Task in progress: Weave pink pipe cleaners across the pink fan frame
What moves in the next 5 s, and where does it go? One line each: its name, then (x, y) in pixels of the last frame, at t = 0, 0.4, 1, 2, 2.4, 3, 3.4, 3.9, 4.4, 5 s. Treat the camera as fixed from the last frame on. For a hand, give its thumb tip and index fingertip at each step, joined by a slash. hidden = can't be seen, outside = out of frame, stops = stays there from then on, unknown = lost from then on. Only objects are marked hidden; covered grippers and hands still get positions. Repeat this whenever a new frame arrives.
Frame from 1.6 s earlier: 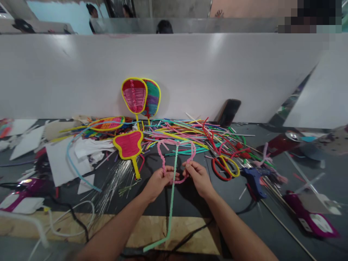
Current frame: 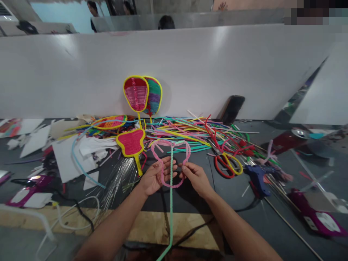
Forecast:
pink pipe cleaner fan frame with green stem: (172, 169) (173, 169) (174, 171) (172, 175) stops
left hand: (164, 164)/(170, 159) (165, 164)/(171, 160) (167, 166)/(172, 162) (165, 173)/(163, 178) (172, 198)/(164, 178) (175, 202)/(171, 178) (179, 207)/(178, 180) (183, 210)/(183, 184) (188, 205)/(182, 179) (189, 204)/(182, 180)
right hand: (182, 166)/(178, 168) (183, 167)/(179, 167) (185, 168)/(183, 166) (183, 171)/(184, 176) (186, 184)/(182, 176) (181, 190)/(177, 179) (188, 189)/(178, 178) (191, 184)/(178, 179) (191, 185)/(179, 177) (181, 171)/(179, 173)

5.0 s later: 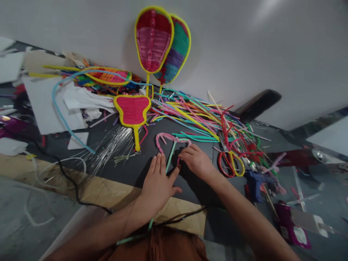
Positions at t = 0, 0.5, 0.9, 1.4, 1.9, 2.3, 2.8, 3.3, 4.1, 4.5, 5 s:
left hand: (180, 190)/(179, 166) (180, 190)/(179, 166) (179, 188)/(179, 165) (169, 169)/(179, 164) (169, 168)/(178, 163) (167, 168)/(178, 163) (169, 169)/(177, 163) (165, 169)/(174, 159) (159, 169)/(165, 157) (163, 171)/(166, 158) (164, 172)/(167, 160)
right hand: (181, 157)/(177, 157) (181, 158)/(177, 158) (183, 159)/(177, 157) (186, 192)/(178, 179) (178, 188)/(170, 177) (177, 187)/(171, 177) (179, 186)/(173, 174) (188, 175)/(179, 162) (187, 176)/(178, 162) (181, 172)/(180, 160) (183, 170)/(183, 159)

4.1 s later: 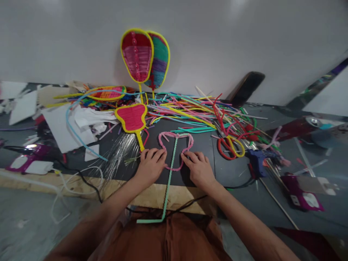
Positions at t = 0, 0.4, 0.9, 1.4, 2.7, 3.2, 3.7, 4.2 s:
left hand: (165, 164)/(168, 153) (169, 164)/(170, 153) (170, 165)/(170, 154) (172, 165)/(173, 154) (172, 165)/(172, 155) (173, 166)/(179, 155) (179, 165)/(184, 152) (179, 164)/(184, 155)
right hand: (191, 166)/(181, 155) (185, 163)/(182, 153) (187, 161)/(185, 152) (186, 161)/(183, 155) (186, 158)/(182, 156) (188, 160)/(182, 155) (192, 160)/(186, 157) (189, 147)/(186, 148)

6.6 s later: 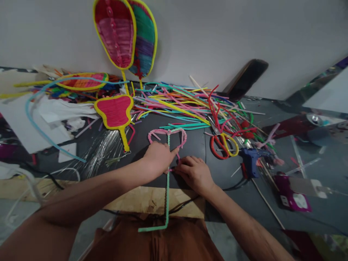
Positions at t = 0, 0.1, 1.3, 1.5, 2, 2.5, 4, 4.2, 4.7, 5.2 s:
left hand: (168, 171)/(178, 148) (168, 171)/(178, 148) (170, 157)/(177, 150) (170, 159)/(177, 149) (170, 161)/(177, 149) (171, 159)/(176, 149) (170, 160)/(176, 149) (171, 160)/(176, 149) (171, 160)/(176, 149) (170, 155)/(176, 150)
right hand: (176, 170)/(175, 169) (176, 170)/(175, 168) (173, 170)/(168, 170) (185, 168)/(177, 166) (178, 176)/(173, 169) (177, 174)/(179, 161) (183, 171)/(177, 166) (183, 173)/(176, 166) (180, 165)/(177, 158) (176, 179)/(178, 166)

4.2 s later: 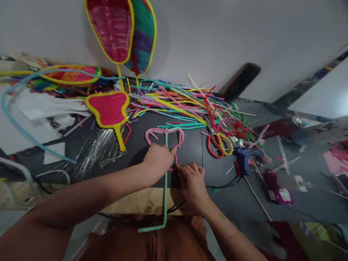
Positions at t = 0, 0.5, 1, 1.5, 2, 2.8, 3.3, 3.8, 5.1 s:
left hand: (169, 160)/(174, 149) (169, 160)/(173, 149) (169, 155)/(174, 150) (168, 161)/(174, 149) (165, 168)/(171, 145) (153, 168)/(154, 154) (149, 160)/(155, 153) (154, 167)/(155, 156) (154, 162)/(156, 160)
right hand: (180, 173)/(174, 166) (179, 165)/(175, 158) (175, 179)/(175, 166) (180, 176)/(176, 163) (184, 153)/(177, 144) (163, 167)/(161, 156) (159, 172)/(154, 167) (165, 171)/(160, 170) (164, 172)/(155, 171)

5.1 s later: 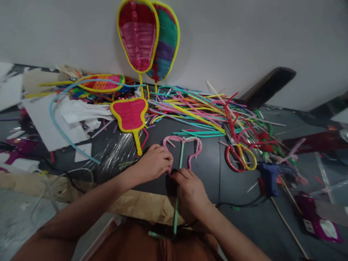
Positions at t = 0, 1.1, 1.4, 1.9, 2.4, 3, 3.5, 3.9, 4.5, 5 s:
left hand: (169, 168)/(171, 166) (170, 170)/(175, 164) (169, 171)/(174, 163) (169, 171)/(173, 164) (171, 175)/(174, 164) stops
right hand: (179, 180)/(170, 177) (178, 178)/(173, 179) (187, 177)/(180, 176) (187, 180)/(184, 181) (188, 180)/(185, 180) (191, 180)/(190, 181) (192, 168)/(189, 165) (191, 168)/(187, 168) (190, 167)/(190, 165) (192, 167)/(189, 167)

